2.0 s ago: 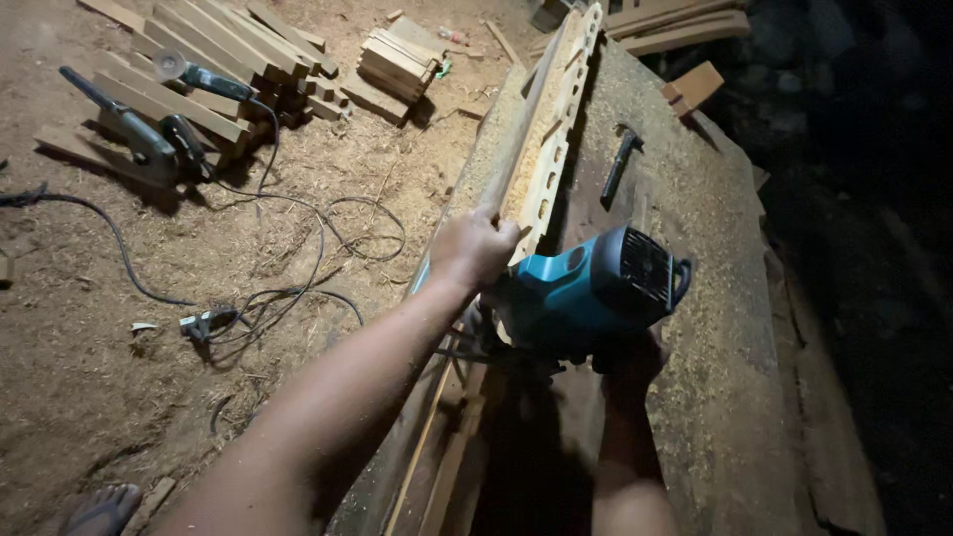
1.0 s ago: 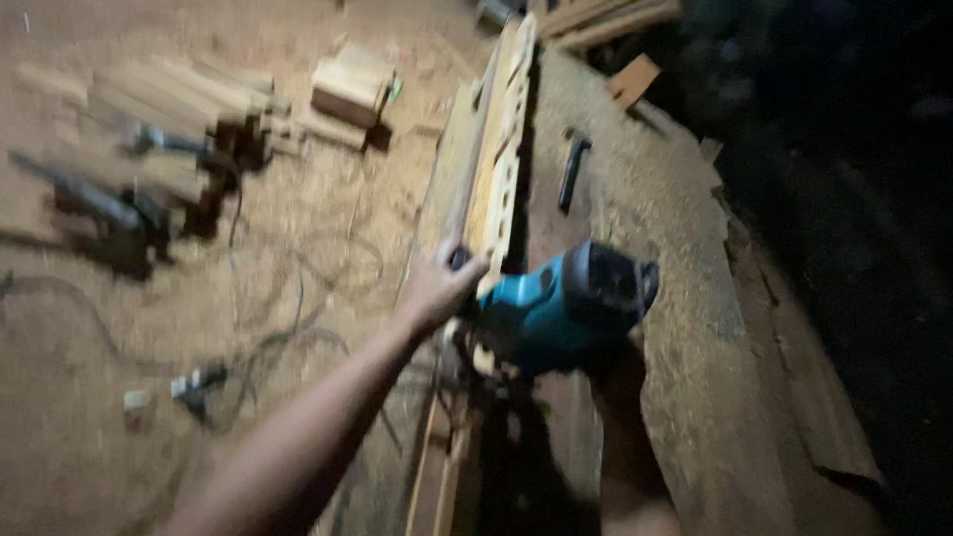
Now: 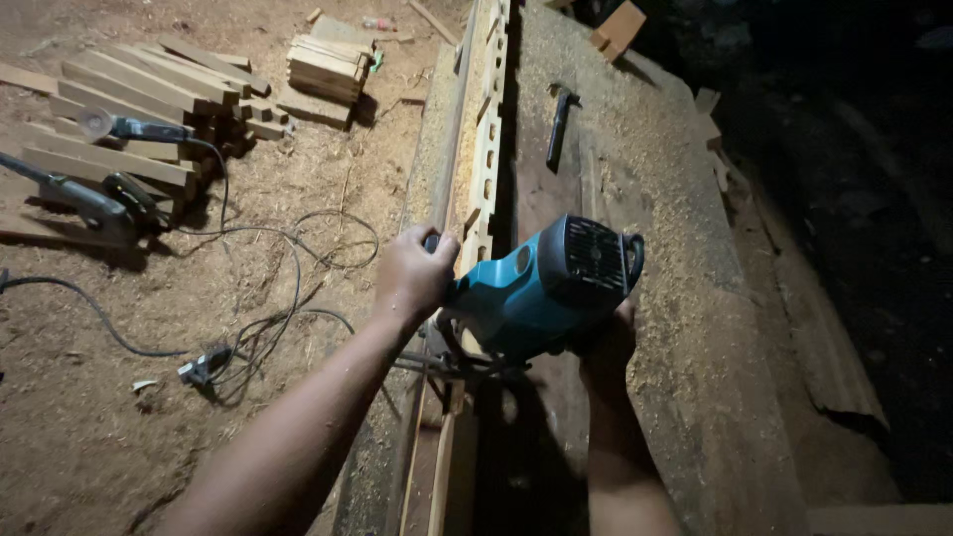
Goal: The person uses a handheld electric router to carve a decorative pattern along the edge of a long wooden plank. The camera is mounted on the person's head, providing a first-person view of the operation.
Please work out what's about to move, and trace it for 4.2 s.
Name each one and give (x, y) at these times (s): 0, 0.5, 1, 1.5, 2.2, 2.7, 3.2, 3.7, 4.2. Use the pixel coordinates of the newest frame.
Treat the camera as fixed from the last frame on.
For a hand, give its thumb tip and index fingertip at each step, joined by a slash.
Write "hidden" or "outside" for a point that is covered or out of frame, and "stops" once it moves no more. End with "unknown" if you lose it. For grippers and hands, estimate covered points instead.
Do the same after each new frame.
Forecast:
teal and black electric router: (536, 293) (528, 305) (539, 291) (520, 310) (525, 288) (516, 289) (535, 275) (546, 276) (549, 281)
left hand: (452, 236)/(445, 251) (450, 242)/(445, 260) (446, 245)/(450, 259) (444, 248)/(442, 263) (433, 248)/(434, 265) (443, 236)/(445, 256) (431, 238)/(434, 257) (443, 229)/(436, 237) (443, 226)/(439, 239)
right hand: (614, 296)/(599, 295) (627, 314)/(612, 304) (618, 299)/(606, 291) (605, 268)/(596, 264) (605, 270)/(599, 268) (595, 265)/(592, 263) (586, 277)/(583, 277) (610, 302)/(591, 308) (614, 291)/(600, 282)

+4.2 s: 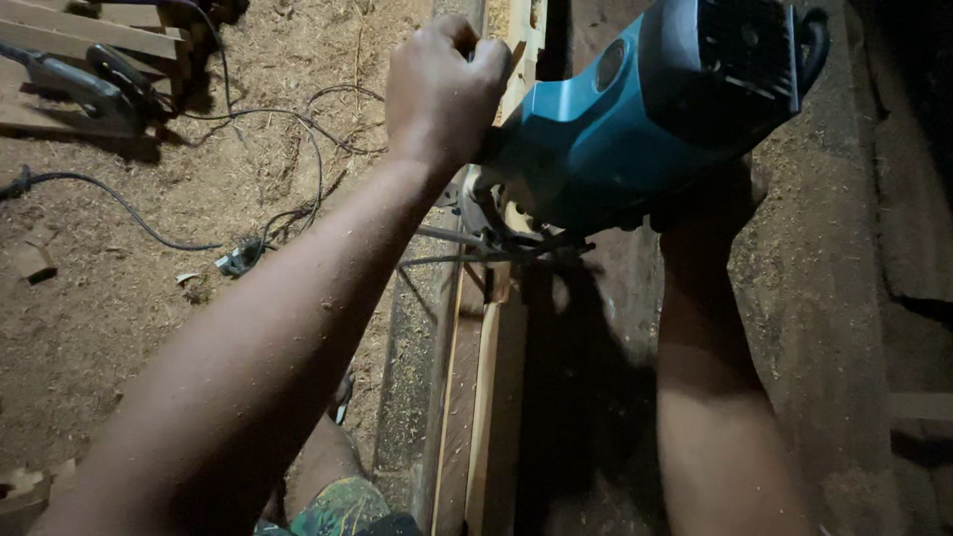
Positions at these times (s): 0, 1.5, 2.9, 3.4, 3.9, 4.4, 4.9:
teal and black electric router: (633, 127) (621, 124) (594, 145) (598, 135) (597, 148) (606, 124) (595, 153)
right hand: (722, 140)/(700, 129) (736, 154)/(689, 164) (692, 161)/(670, 172) (678, 162)/(663, 179) (688, 169)/(667, 178) (689, 164)/(675, 180) (704, 159)/(675, 176)

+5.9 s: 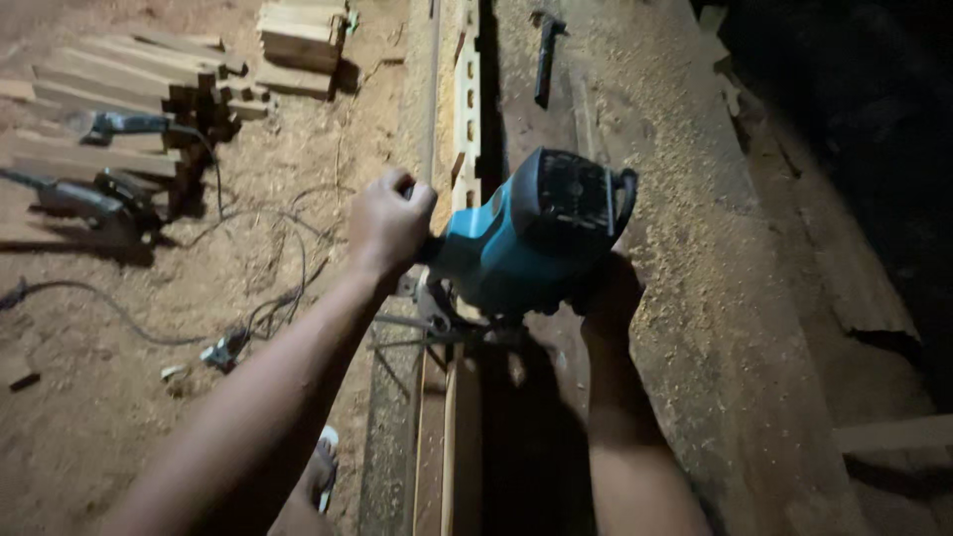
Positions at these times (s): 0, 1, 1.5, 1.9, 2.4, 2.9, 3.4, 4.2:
teal and black electric router: (521, 246) (523, 239) (525, 240) (523, 239) (531, 225) (547, 234) (535, 239) (543, 223)
right hand: (599, 256)/(588, 271) (606, 243)/(592, 254) (605, 249)/(594, 255) (599, 249)/(587, 254) (615, 243)/(598, 252) (628, 244)/(603, 240) (615, 253)/(596, 242) (631, 245)/(615, 232)

